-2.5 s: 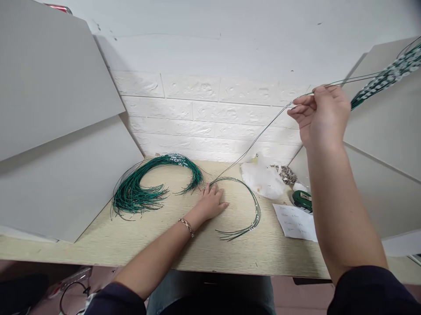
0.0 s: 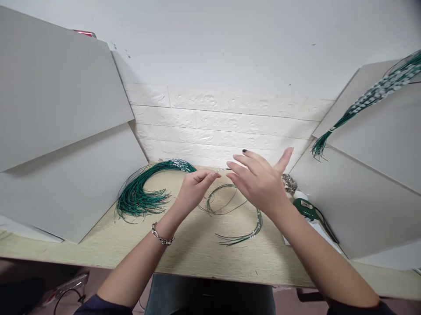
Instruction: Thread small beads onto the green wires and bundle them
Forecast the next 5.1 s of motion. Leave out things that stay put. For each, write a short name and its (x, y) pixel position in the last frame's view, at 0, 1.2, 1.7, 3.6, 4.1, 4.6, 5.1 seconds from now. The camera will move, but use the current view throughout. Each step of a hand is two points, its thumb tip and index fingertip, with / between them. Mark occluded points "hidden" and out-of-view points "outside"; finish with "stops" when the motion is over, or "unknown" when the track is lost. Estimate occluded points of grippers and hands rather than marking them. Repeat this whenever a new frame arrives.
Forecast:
green wire strand with white beads: (222, 171) (156, 160) (159, 161) hidden hidden hidden hidden
green wire strand with white beads: hidden hidden hidden hidden (253, 220) (236, 209) (242, 195)
left hand: (218, 172)/(220, 178) (130, 169)/(132, 175) (140, 173)/(135, 173) (245, 227)/(242, 231) (228, 225)/(227, 231) (216, 212)/(211, 214) (205, 173)/(211, 175)
right hand: (233, 174)/(231, 164) (194, 166)/(194, 169) (190, 163)/(192, 164) (236, 171)/(234, 173) (235, 193)/(229, 190) (229, 213)/(227, 213) (235, 177)/(233, 180)

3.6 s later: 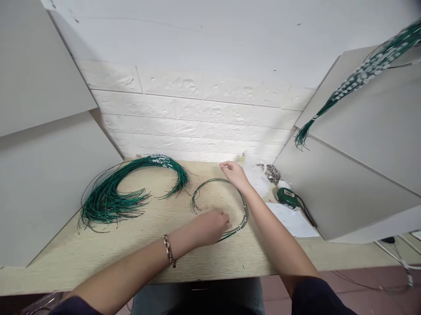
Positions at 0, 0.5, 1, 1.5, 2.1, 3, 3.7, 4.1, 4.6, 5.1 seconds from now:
green wire strand with white beads: hidden (239, 216) (220, 207) (227, 192) (214, 205) (213, 209) (223, 207) stops
left hand: (230, 225)/(227, 229) (213, 224)/(212, 231) (200, 212)/(195, 215) (186, 170)/(194, 171) (204, 182)/(203, 184) (194, 176)/(193, 181) (189, 175)/(190, 177) (194, 178)/(195, 181) (190, 173)/(190, 176) (192, 175)/(191, 178)
right hand: (221, 165)/(218, 168) (219, 190)/(213, 186) (214, 211)/(212, 211) (219, 173)/(218, 175) (203, 189)/(203, 192) (195, 200)/(197, 203) (224, 176)/(222, 180) (260, 186)/(259, 185) (255, 186)/(252, 186) (253, 184)/(251, 183)

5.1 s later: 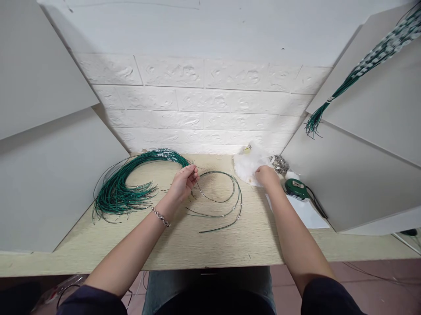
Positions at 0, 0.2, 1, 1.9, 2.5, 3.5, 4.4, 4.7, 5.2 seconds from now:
green wire strand with white beads: (230, 198) (230, 201) (229, 207) (224, 211) (224, 218) stops
left hand: (196, 167)/(195, 170) (200, 170)/(199, 173) (207, 175)/(207, 178) (211, 178)/(214, 179) (211, 179)/(211, 184) (211, 178)/(209, 185) (211, 178)/(211, 184) (211, 178)/(211, 185) (208, 173)/(209, 176)
right hand: (260, 174)/(258, 174) (249, 164)/(249, 169) (225, 170)/(223, 172) (215, 174)/(215, 173) (212, 178)/(212, 177) (212, 177)/(212, 177) (211, 177)/(211, 177) (212, 177)/(210, 178) (212, 176)/(207, 174)

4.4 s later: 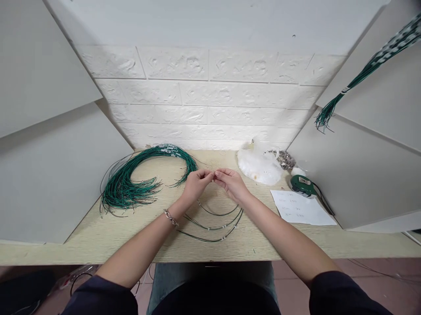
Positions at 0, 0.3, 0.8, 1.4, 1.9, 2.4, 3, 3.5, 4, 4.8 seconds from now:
green wire strand with white beads: (228, 214) (229, 214) (229, 213) (229, 218) (235, 205) (231, 215) (232, 213) (229, 220) (235, 211) (237, 203)
left hand: (215, 173)/(215, 179) (216, 173)/(216, 180) (213, 168)/(213, 171) (212, 168)/(210, 174) (209, 167)/(207, 173) (210, 167)/(207, 170) (208, 167)/(208, 170) (212, 173)/(211, 172) (210, 172)/(212, 173) (213, 175)/(211, 174)
right hand: (216, 173)/(216, 172) (216, 172)/(215, 173) (217, 171)/(211, 169) (215, 172)/(213, 174) (225, 165)/(225, 167) (219, 170)/(218, 173) (213, 175)/(211, 179) (211, 177)/(210, 182) (219, 169)/(215, 174) (217, 178)/(219, 183)

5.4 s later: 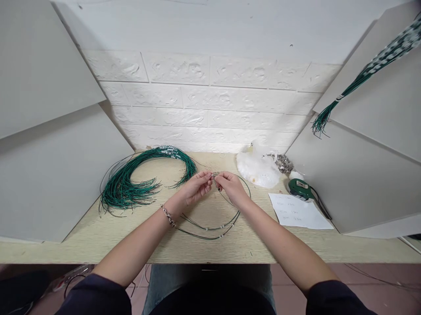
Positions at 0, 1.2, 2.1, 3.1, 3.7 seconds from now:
green wire strand with white beads: (236, 206) (234, 204) (229, 201) (229, 213) (233, 203)
left hand: (212, 177)/(211, 175) (213, 176)/(214, 177) (190, 159)/(192, 161) (219, 187)/(221, 191) (227, 202)/(233, 183)
right hand: (216, 179)/(217, 183) (212, 176)/(213, 183) (205, 194)/(206, 197) (212, 179)/(209, 181) (228, 164)/(225, 172)

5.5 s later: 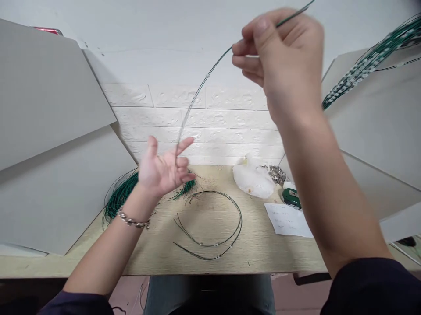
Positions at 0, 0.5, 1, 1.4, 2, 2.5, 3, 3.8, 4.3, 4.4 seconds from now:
green wire strand with white beads: (191, 107) (168, 162) (150, 162) (152, 162) (156, 161) (152, 161) hidden hidden hidden hidden
green wire strand with white beads: (240, 221) (240, 221) (240, 221) (240, 221) (240, 221) (240, 221) (240, 221) (241, 217) (234, 208) (232, 206)
left hand: (154, 136)/(194, 142) (121, 175)/(123, 181) unknown
right hand: (258, 27)/(243, 39) (218, 144)/(215, 147) (184, 158)/(177, 156) (180, 161)/(174, 158) (187, 165)/(181, 162) (186, 158)/(182, 155) (188, 173)/(180, 171) (226, 188)/(223, 192) (215, 211)/(218, 216) (216, 216)/(217, 218)

